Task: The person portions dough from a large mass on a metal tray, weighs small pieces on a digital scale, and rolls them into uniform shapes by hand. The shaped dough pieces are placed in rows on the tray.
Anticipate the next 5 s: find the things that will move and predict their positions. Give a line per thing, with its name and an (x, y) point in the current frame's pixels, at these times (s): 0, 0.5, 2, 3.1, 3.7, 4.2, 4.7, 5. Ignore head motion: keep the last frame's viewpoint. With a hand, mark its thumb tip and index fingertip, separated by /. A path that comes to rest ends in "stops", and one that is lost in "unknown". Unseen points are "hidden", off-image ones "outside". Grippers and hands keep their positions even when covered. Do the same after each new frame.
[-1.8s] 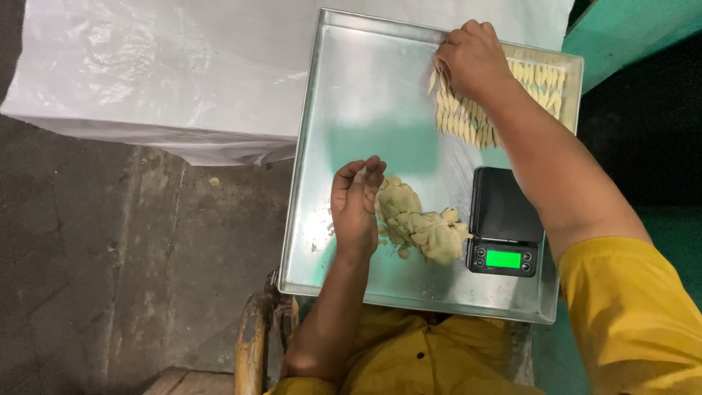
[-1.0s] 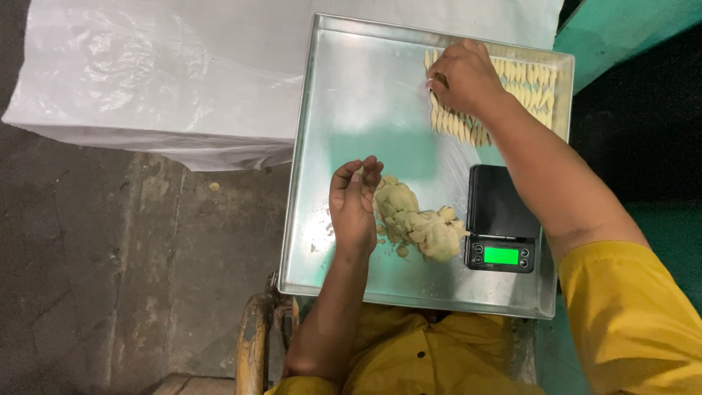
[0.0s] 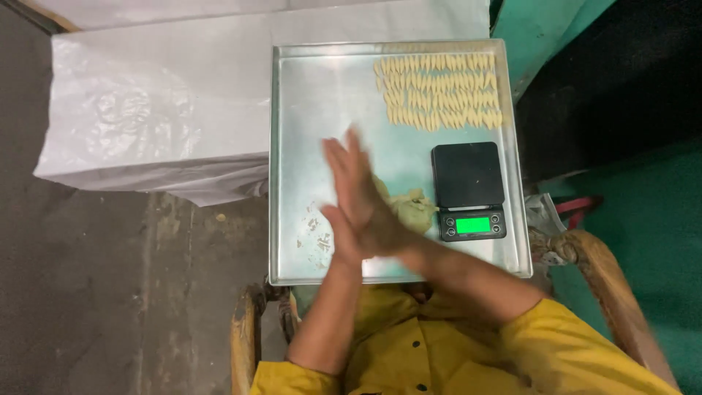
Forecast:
tapered rolled dough piece: hidden hidden (374, 120) (379, 95) (373, 91) (372, 101) hidden hidden
left hand: (345, 185)/(352, 138) (329, 179)/(350, 134) (302, 160)/(330, 136) (298, 160)/(313, 146) (298, 159)/(314, 147) (343, 178)/(337, 163) (402, 231)/(377, 180) (397, 217)/(381, 188)
right hand: (324, 207)/(350, 139) (329, 169)/(382, 91) (384, 122)/(384, 118) (378, 99)/(383, 90) (382, 96)/(379, 89) (365, 188)/(360, 168) (385, 210)/(385, 201) (389, 204)/(385, 201)

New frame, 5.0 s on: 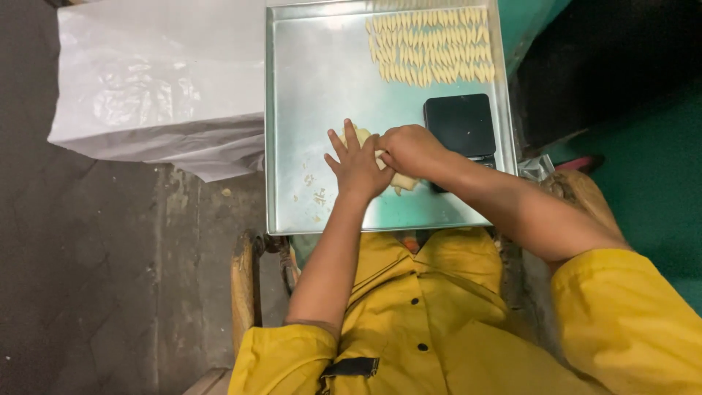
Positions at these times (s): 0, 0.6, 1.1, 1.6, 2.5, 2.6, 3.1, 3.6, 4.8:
small dough lump: (381, 157) (400, 132) (461, 119) stops
tiny dough bit: hidden hidden hidden hidden hidden hidden (413, 147) (421, 132) (469, 134)
left hand: (389, 164)/(375, 139) (399, 164)/(376, 141) (371, 137)/(345, 108) (331, 178)/(326, 140) (320, 170)/(316, 145) stops
right hand: (383, 156)/(380, 154) (403, 152)/(396, 134) (476, 92)/(471, 85) (499, 108)/(502, 93) (401, 155)/(395, 153) (401, 154)/(396, 150) (402, 147)/(399, 146) (409, 126)/(404, 128) (478, 113)/(478, 107)

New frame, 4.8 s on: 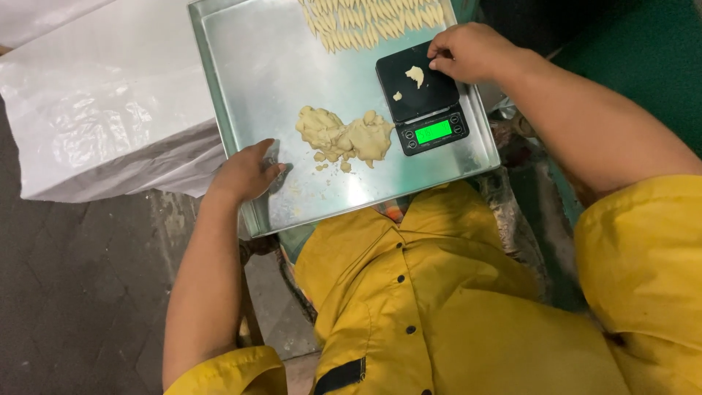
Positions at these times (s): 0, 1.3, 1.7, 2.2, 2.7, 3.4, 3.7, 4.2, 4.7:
tiny dough bit: (397, 95) (397, 95) (397, 95) (397, 95) (418, 94) hidden hidden hidden hidden
right hand: (433, 64)/(432, 57) (406, 88)/(392, 84) (418, 93)/(403, 91) (436, 53)/(429, 53) (419, 102)/(411, 72) (439, 53)/(427, 46) (437, 56)/(433, 47) (432, 64)/(429, 52) (424, 75)/(419, 64)

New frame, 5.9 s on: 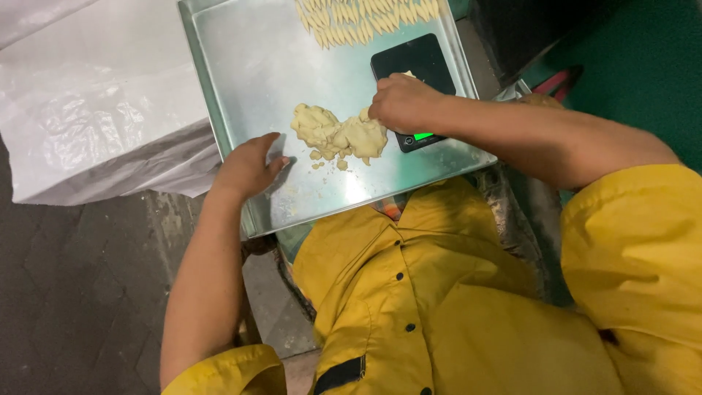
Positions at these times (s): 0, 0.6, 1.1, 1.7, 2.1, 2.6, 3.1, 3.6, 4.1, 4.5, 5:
small dough lump: (409, 75) (409, 75) (409, 75) (409, 75) (409, 75) (409, 75) (406, 83) (399, 87) (410, 68) (409, 76) (409, 76)
left hand: (285, 159)/(275, 134) (283, 163)/(272, 141) (281, 163)/(270, 141) (325, 158)/(328, 139) (332, 156)/(331, 131) (390, 144)/(383, 102) (381, 149)/(377, 114) (342, 166)/(336, 140) (295, 140)/(283, 118) (293, 147)/(284, 125) (294, 149)/(287, 127)
right hand: (382, 116)/(387, 122) (378, 121)/(382, 121) (378, 116)/(379, 116) (375, 92)/(373, 93) (369, 95)/(363, 83) (411, 71)/(407, 78) (412, 82)/(400, 71) (413, 85)/(400, 84) (417, 66)/(407, 63) (426, 49)/(429, 42) (419, 61)/(418, 50)

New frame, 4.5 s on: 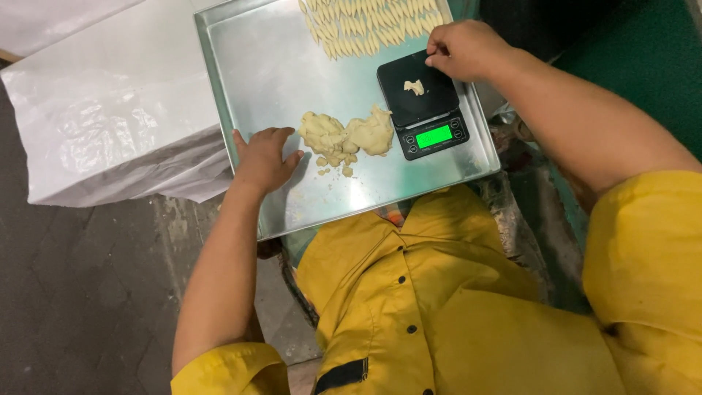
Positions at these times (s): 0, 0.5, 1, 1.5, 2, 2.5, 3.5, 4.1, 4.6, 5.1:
small dough lump: (414, 87) (414, 87) (414, 86) (413, 87) (387, 103) (364, 132) (414, 79) stops
left hand: (299, 152)/(291, 131) (300, 154)/(294, 133) (301, 155)/(295, 134) (301, 151)/(295, 132) (340, 142)/(338, 126) (351, 135)/(355, 130) (311, 151)/(317, 153) (325, 147)/(321, 153) (327, 148)/(319, 152) (326, 141)/(317, 145)
right hand: (430, 61)/(433, 54) (422, 72)/(422, 62) (420, 88)/(412, 74) (427, 95)/(402, 81) (388, 110)/(382, 100) (361, 139)/(360, 130) (432, 49)/(432, 45) (422, 65)/(422, 56) (416, 79)/(416, 67) (413, 81)/(412, 70)

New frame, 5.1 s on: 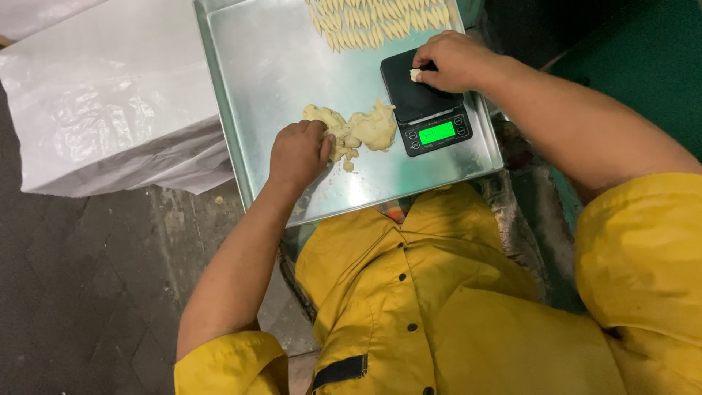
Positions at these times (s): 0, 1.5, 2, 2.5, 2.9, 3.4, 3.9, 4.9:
small dough lump: (416, 75) (418, 76) (416, 76) (415, 74) (416, 76) (416, 75) (417, 76) (368, 124)
left hand: (327, 136)/(317, 140) (387, 151)/(383, 113) (366, 148)/(376, 141) (346, 158)/(345, 120) (329, 148)/(306, 110) (316, 137)/(299, 108) (313, 133)/(303, 111) (359, 127)/(360, 122)
right hand: (416, 77)/(415, 65) (420, 81)/(417, 65) (418, 79)/(417, 61) (419, 79)/(417, 63) (419, 81)/(415, 64) (418, 80)/(416, 65) (417, 82)/(415, 69) (365, 130)/(363, 123)

